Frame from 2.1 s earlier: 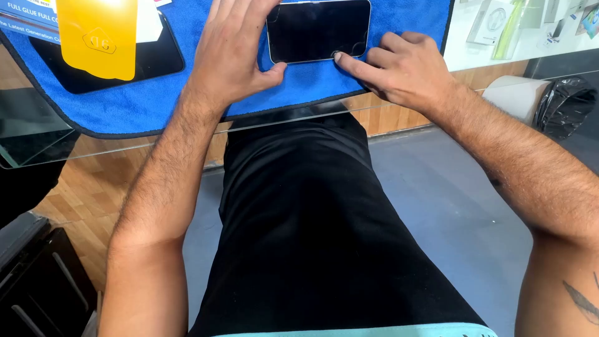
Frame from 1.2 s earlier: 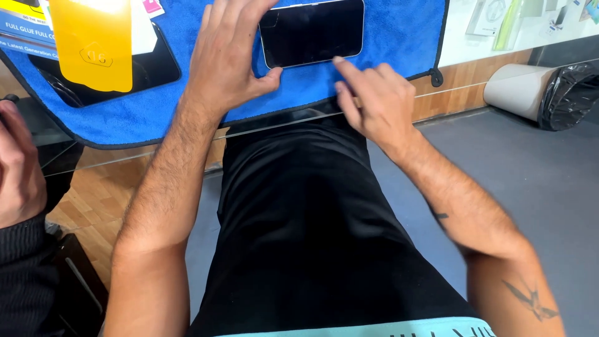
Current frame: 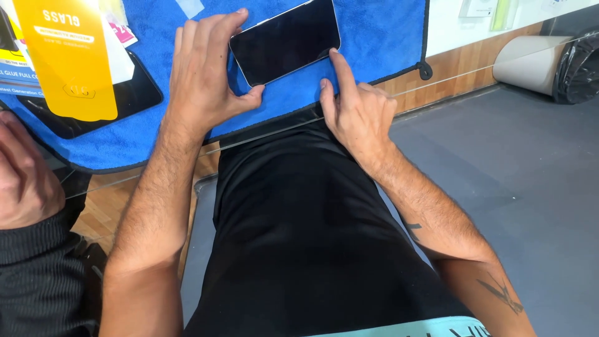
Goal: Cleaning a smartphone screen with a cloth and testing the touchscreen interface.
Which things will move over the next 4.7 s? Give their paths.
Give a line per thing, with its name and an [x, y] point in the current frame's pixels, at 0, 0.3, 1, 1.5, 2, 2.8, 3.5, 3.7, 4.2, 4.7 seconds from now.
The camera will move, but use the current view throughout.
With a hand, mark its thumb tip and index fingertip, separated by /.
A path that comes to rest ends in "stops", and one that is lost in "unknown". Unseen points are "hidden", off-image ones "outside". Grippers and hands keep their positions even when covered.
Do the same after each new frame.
left hand: [260, 83]/[242, 14] [259, 82]/[241, 12] [257, 84]/[235, 4] [256, 85]/[236, 6] [256, 88]/outside stops
right hand: [328, 80]/[336, 52] [331, 79]/[338, 49] [338, 71]/[340, 47] [339, 72]/[336, 51] [339, 64]/[334, 43] [354, 46]/[356, 11] [376, 39]/[381, 8] [431, 11]/outside [444, 7]/outside [430, 6]/outside

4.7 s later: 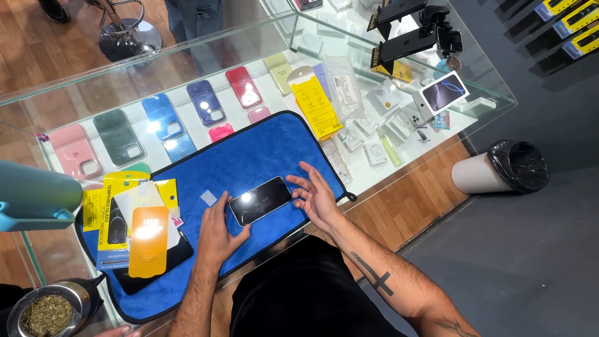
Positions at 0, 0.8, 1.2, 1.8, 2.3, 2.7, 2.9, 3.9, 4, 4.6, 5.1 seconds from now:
white-edged smartphone: [260, 200] [253, 202] stops
left hand: [248, 226]/[226, 193] [244, 225]/[221, 194] [229, 230]/[218, 198] [229, 226]/[217, 198] [229, 227]/[216, 198] [230, 227]/[217, 197] [229, 227]/[217, 198] [228, 228]/[219, 200] [233, 229]/[220, 199] [236, 229]/[221, 199] [239, 227]/[221, 197]
right hand: [313, 169]/[301, 164] [268, 197]/[257, 199] [251, 234]/[242, 227] [247, 235]/[237, 226] [255, 234]/[239, 225] [253, 235]/[237, 223] [251, 235]/[237, 223] [246, 230]/[234, 216] [244, 230]/[234, 215] [245, 221]/[231, 207] [266, 202]/[262, 196]

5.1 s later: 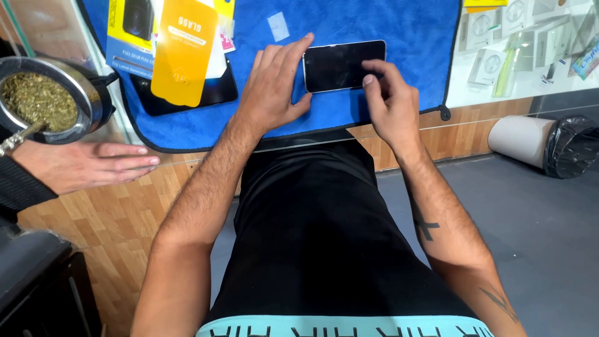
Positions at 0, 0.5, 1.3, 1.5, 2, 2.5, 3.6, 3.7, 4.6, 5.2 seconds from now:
white-edged smartphone: [344, 66] [344, 67] [345, 72] [345, 61] [339, 64] [339, 28] [315, 47] [315, 45] [337, 28] [334, 33]
left hand: [309, 93]/[310, 38] [307, 91]/[318, 37] [327, 60]/[326, 8] [340, 68]/[344, 10] [324, 98]/[329, 39] [332, 61]/[322, 4] [322, 73]/outside stops
right hand: [368, 78]/[363, 66] [363, 76]/[361, 65] [368, 90]/[377, 66] [360, 98]/[357, 78] outside/[472, 12] outside [338, 54]/[327, 33] [348, 55]/[336, 37] [371, 29]/[363, 6] [371, 51]/[358, 33]

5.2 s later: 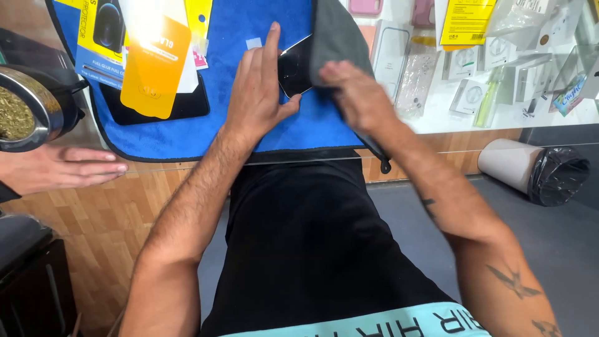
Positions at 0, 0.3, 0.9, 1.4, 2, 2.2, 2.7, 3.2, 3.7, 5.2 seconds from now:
white-edged smartphone: [307, 62] [290, 77] [308, 63] [316, 67] [318, 67] [319, 66] [318, 65] [317, 63] [289, 80] [308, 68]
left hand: [300, 95]/[274, 30] [297, 96]/[273, 30] [298, 97]/[275, 32] [296, 99]/[277, 36] [300, 100]/[313, 59] [304, 96]/[314, 61] [303, 92]/[316, 55] [303, 95]/[311, 40] [292, 94]/[281, 34] [292, 96]/[279, 42]
right hand: [342, 82]/[330, 65] [312, 88]/[306, 68] [352, 65]/[344, 45] [336, 61]/[327, 41] [430, 17]/[430, 39] [407, 21]/[404, 41] [404, 20]/[401, 42] [407, 29]/[395, 22] [303, 93]/[294, 74] [322, 69]/[312, 51]

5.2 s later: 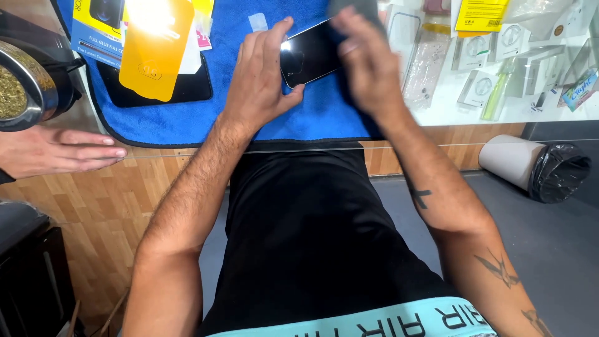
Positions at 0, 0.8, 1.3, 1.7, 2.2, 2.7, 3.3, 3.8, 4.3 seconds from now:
white-edged smartphone: [317, 51] [316, 50] [303, 58] [321, 61] [336, 77] [325, 67] [319, 63] [318, 63] [315, 68]
blue and gray microfiber cloth: [255, 39] [253, 37] [255, 37] [263, 57] [270, 73] [265, 59] [255, 47] [254, 47] [254, 52]
left hand: [299, 83]/[288, 22] [300, 85]/[289, 18] [300, 84]/[293, 20] [307, 99]/[287, 55] [350, 108]/[312, 77] [323, 104]/[318, 45] [317, 100]/[304, 43] [313, 103]/[304, 52] [300, 103]/[303, 61]
right hand: [332, 53]/[323, 34] [343, 49]/[331, 28] [332, 78]/[319, 61] outside outside [411, 9]/outside [359, 41]/[347, 33] [350, 38]/[337, 30] [351, 40]/[337, 34]

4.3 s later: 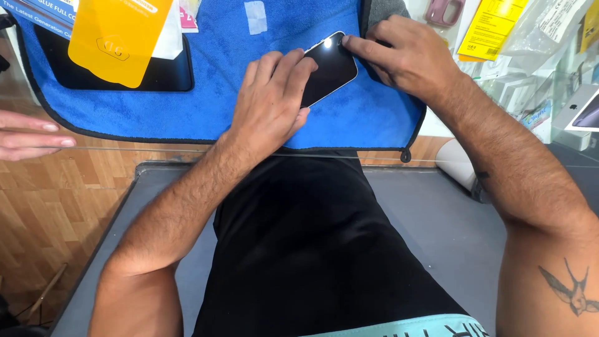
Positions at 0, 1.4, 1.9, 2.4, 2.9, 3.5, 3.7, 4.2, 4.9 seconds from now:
white-edged smartphone: [320, 73] [293, 76] [294, 77] [301, 75] [294, 75] [293, 78] [296, 79] [305, 77] [313, 79]
blue and gray microfiber cloth: [251, 40] [249, 41] [251, 41] [253, 39] [246, 37] [244, 37] [249, 34] [255, 38] [256, 60]
left hand: [297, 107]/[311, 66] [279, 106]/[303, 66] [282, 106]/[305, 62] [282, 101]/[302, 57] [273, 102]/[280, 49] [268, 104]/[275, 53] [269, 105]/[274, 55] [283, 107]/[276, 65] [294, 112]/[285, 76]
right hand: [361, 48]/[349, 38] [362, 53]/[342, 51] [360, 52]/[337, 51] [376, 46]/[388, 10] [395, 52]/[391, 35] [330, 93]/[320, 79] [382, 83]/[368, 68] [455, 26]/[467, 2] [447, 37]/[442, 15]

